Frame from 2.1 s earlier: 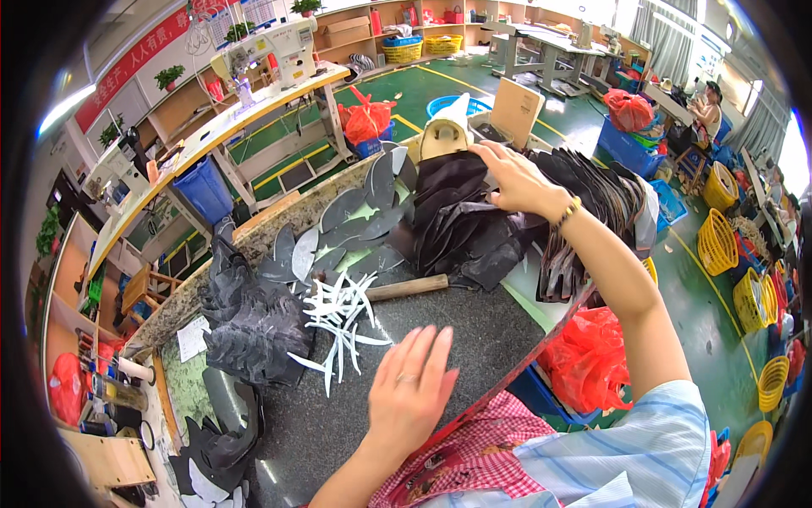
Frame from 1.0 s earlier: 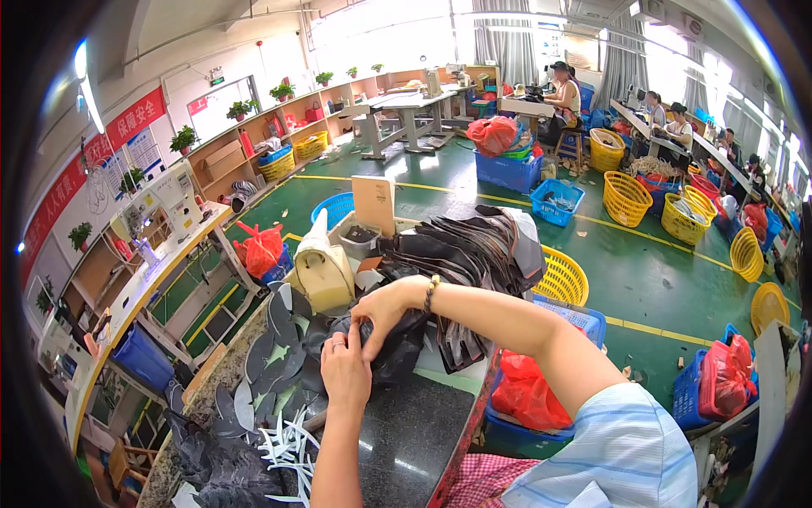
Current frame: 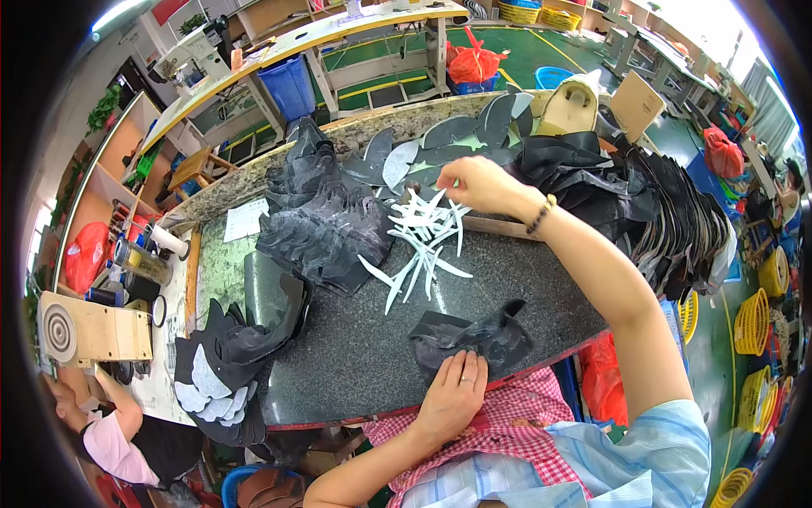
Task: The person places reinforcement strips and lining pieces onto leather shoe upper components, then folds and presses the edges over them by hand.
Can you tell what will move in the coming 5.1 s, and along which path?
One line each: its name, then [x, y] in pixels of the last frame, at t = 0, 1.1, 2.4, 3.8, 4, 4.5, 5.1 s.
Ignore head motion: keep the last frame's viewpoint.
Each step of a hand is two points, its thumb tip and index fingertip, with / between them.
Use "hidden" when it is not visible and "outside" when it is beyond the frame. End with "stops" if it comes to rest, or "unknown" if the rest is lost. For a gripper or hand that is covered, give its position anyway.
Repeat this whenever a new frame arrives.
black leather shoe upper piece: [471, 340] [476, 349] [466, 337] [547, 423] [470, 332] [477, 340] [477, 340]
gray crescent lining piece: [400, 163] [418, 153] [487, 356] hidden [492, 351] [487, 368] [487, 368]
white reinforcement strip: [414, 279] [414, 279] [414, 279] hidden hidden [416, 285] [483, 346]
left hand: [472, 386]/[479, 359] [483, 391]/[484, 369] [478, 379]/[473, 368] [470, 438]/[472, 427] [462, 383]/[470, 364] [418, 306]/[404, 290] [465, 355]/[464, 345]
right hand: [456, 192]/[450, 185] [413, 160]/[403, 156] [511, 371]/[493, 355] [521, 427]/[504, 422] [524, 240]/[517, 225] [432, 270]/[431, 263] [511, 349]/[502, 343]

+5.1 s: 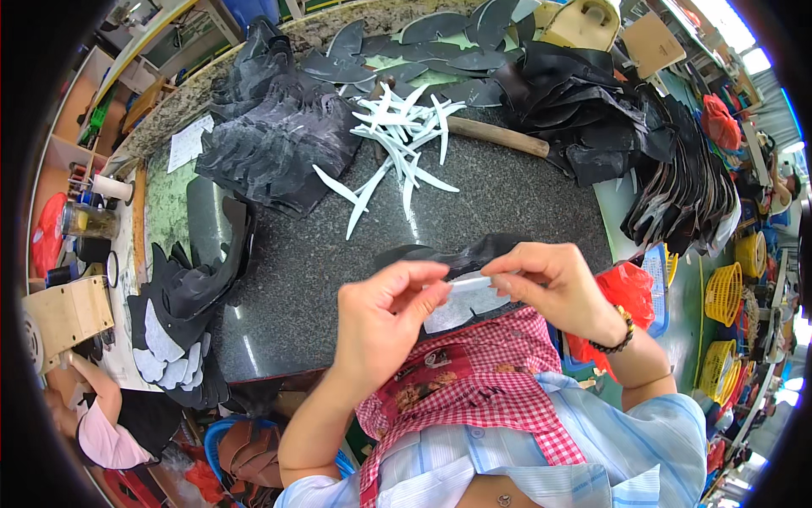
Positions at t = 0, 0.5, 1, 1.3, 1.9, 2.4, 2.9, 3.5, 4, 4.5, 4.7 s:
black leather shoe upper piece: [457, 260] [451, 269] [443, 274] [449, 275] [457, 294] [444, 302] [434, 306] [424, 291] [454, 269] [437, 290] [434, 289]
gray crescent lining piece: [464, 305] [463, 303] [482, 296] [492, 298] [508, 298] [495, 306] hidden hidden [480, 288] [488, 299] hidden
white reinforcement strip: [467, 283] [461, 277] [461, 276] [427, 287] hidden hidden hidden hidden [477, 267] hidden hidden
left hand: [441, 290]/[440, 277] [434, 292]/[427, 291] [476, 332]/[442, 293] [474, 332]/[449, 294] [444, 346]/[432, 311] [407, 293]/[395, 294] [402, 286]/[385, 290] [422, 330]/[410, 294] [459, 265]/[451, 268] [460, 305]/[463, 274] [458, 310]/[464, 276]
right hand: [498, 284]/[487, 276] [481, 278]/[485, 260] [487, 248]/[484, 218] [456, 285]/[453, 254] [464, 339]/[465, 325] [450, 342]/[461, 331] [450, 348]/[454, 332] [468, 315]/[452, 292] [509, 304]/[496, 274] [498, 283]/[506, 282] [493, 278]/[511, 283]

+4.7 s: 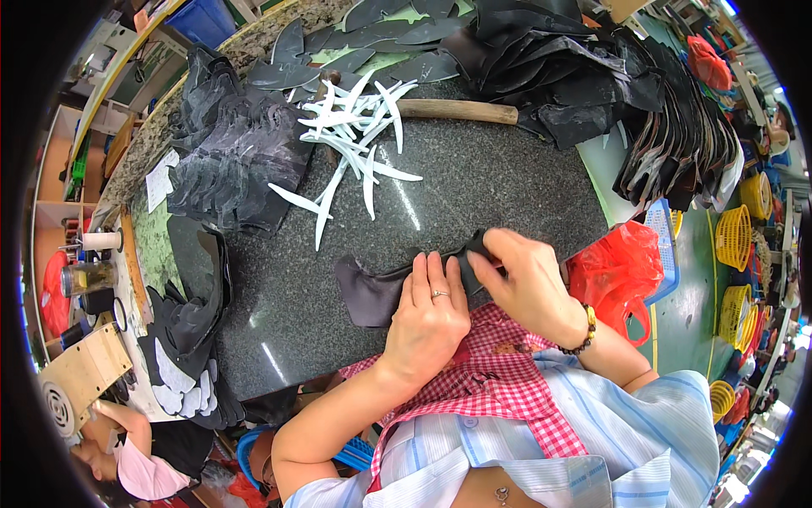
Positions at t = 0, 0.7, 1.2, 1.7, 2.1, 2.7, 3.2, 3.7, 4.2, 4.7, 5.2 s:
black leather shoe upper piece: [412, 282] [419, 279] [418, 282] [426, 283] [426, 237] [397, 266] [189, 247] [167, 290] stops
black leather shoe upper piece: hidden hidden hidden hidden hidden hidden [497, 28] outside [442, 266] [431, 258] [452, 275]
gray crescent lining piece: hidden hidden hidden hidden hidden hidden hidden hidden hidden [392, 42] outside
left hand: [444, 298]/[445, 261] [449, 298]/[453, 263] [430, 319]/[421, 293] [411, 325]/[417, 299] [422, 298]/[417, 281] [388, 290]/[379, 275] [236, 311]/[220, 309] [321, 273]/[294, 235] [448, 305]/[456, 279] [449, 325]/[452, 295] [441, 284]/[409, 233]
right hand: [474, 261]/[495, 263] [485, 227]/[495, 195] [476, 322]/[440, 280] [512, 295]/[479, 263] [440, 277]/[417, 251] [403, 305]/[388, 285] [515, 17]/[505, 26] outside [413, 226]/[408, 215] [388, 54]/[371, 47] outside

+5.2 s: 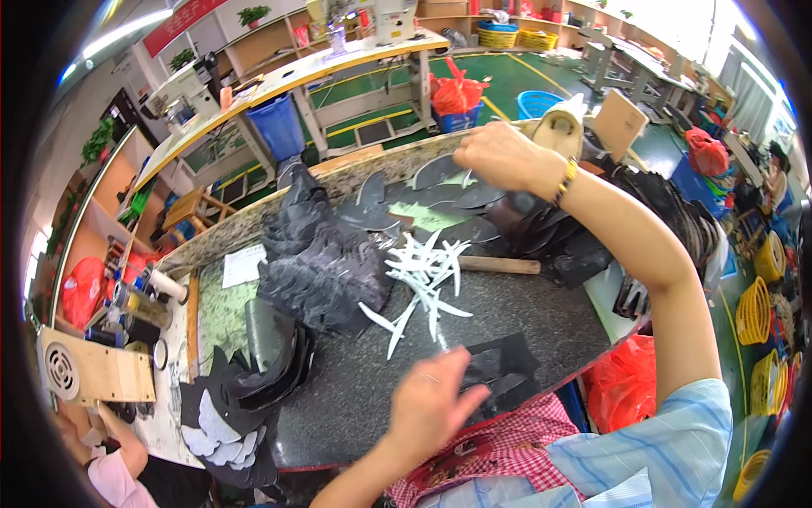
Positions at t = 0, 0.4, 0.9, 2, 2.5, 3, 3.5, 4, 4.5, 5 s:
black leather shoe upper piece: [492, 373] [492, 373] [477, 380] [464, 371] [461, 373] [471, 401] [505, 404] [452, 381] stops
gray crescent lining piece: [480, 168] [495, 325] [547, 322] [474, 401] [483, 389] [489, 397] [507, 416] [476, 404] [464, 410] [464, 410]
white reinforcement strip: [397, 334] [397, 334] [397, 334] [397, 334] [397, 334] [397, 334] [397, 334] [405, 346] [437, 376] [443, 330]
left hand: [482, 391]/[463, 352] [459, 338]/[453, 334] [474, 417]/[467, 391] [463, 419]/[460, 418] [483, 434]/[468, 413] [460, 428]/[458, 404] [477, 455]/[480, 441] [475, 429]/[451, 395] [450, 387]/[445, 366] [439, 336]/[440, 324]
right hand: [481, 173]/[477, 167] [504, 343]/[488, 269] [526, 361]/[521, 324] [503, 416]/[491, 399] [495, 424]/[485, 398] [491, 413]/[485, 400] [490, 368]/[485, 370] [440, 344]/[429, 336] [476, 390]/[462, 381] [463, 355]/[454, 320]

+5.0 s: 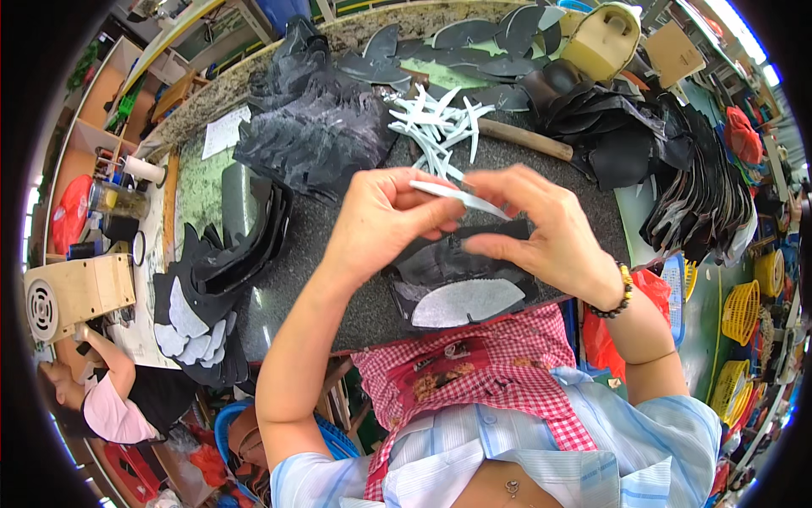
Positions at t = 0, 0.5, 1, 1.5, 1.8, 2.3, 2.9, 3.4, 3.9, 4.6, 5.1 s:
black leather shoe upper piece: [463, 271] [463, 271] [463, 271] [463, 271] [456, 257] [447, 274] [460, 294] [461, 292] [463, 299] [451, 302] [451, 300]
gray crescent lining piece: [467, 302] [467, 302] [467, 302] [467, 302] [463, 302] [487, 305] [458, 310] [432, 314] hidden hidden hidden
white reinforcement strip: [459, 198] [476, 179] [485, 267] [460, 290] [460, 288] [470, 287] hidden hidden hidden hidden hidden
left hand: [452, 205]/[453, 192] [483, 195]/[481, 183] [441, 286]/[443, 255] [434, 303]/[427, 305] [433, 303]/[430, 291] [480, 341]/[455, 295] [473, 339]/[462, 309] [434, 319]/[413, 297] [425, 317]/[420, 307] [404, 295]/[395, 288] [462, 345]/[436, 301]
right hand: [480, 235]/[475, 187] [497, 184]/[486, 179] [505, 271]/[493, 259] [490, 289]/[484, 276] [489, 288]/[488, 269] [468, 262]/[451, 223] [486, 327]/[481, 309] [472, 335]/[458, 294] [461, 341]/[459, 309] [451, 335]/[431, 295] [518, 307]/[494, 283]

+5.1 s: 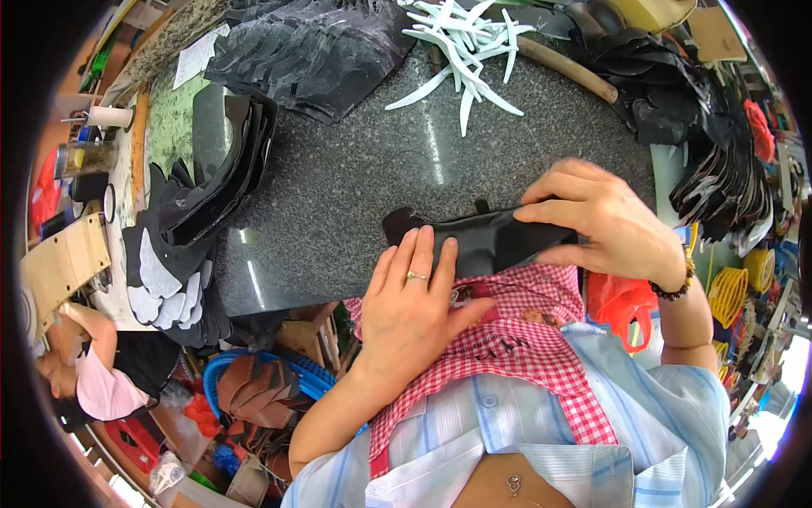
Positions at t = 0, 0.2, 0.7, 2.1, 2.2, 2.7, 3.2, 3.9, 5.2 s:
black leather shoe upper piece: [480, 241] [480, 220] [494, 229] [485, 250] [476, 252] [483, 247] [487, 251] [540, 182] [475, 204]
gray crescent lining piece: hidden [526, 261] [509, 253] hidden hidden hidden hidden hidden [540, 229]
left hand: [478, 291]/[452, 238] [524, 252]/[506, 220] [499, 213]/[484, 218] [490, 260]/[495, 227] [487, 271]/[497, 232] [497, 267]/[506, 236] [472, 298]/[483, 260] [504, 268]/[504, 252] [521, 226]/[520, 209]
right hand: [548, 255]/[526, 224] [545, 217]/[539, 192] [508, 257]/[524, 240] [520, 280]/[528, 259] [534, 256]/[546, 260] [528, 226]/[559, 184] [523, 272]/[512, 223] [620, 209]/[611, 150] [558, 224]/[554, 203]

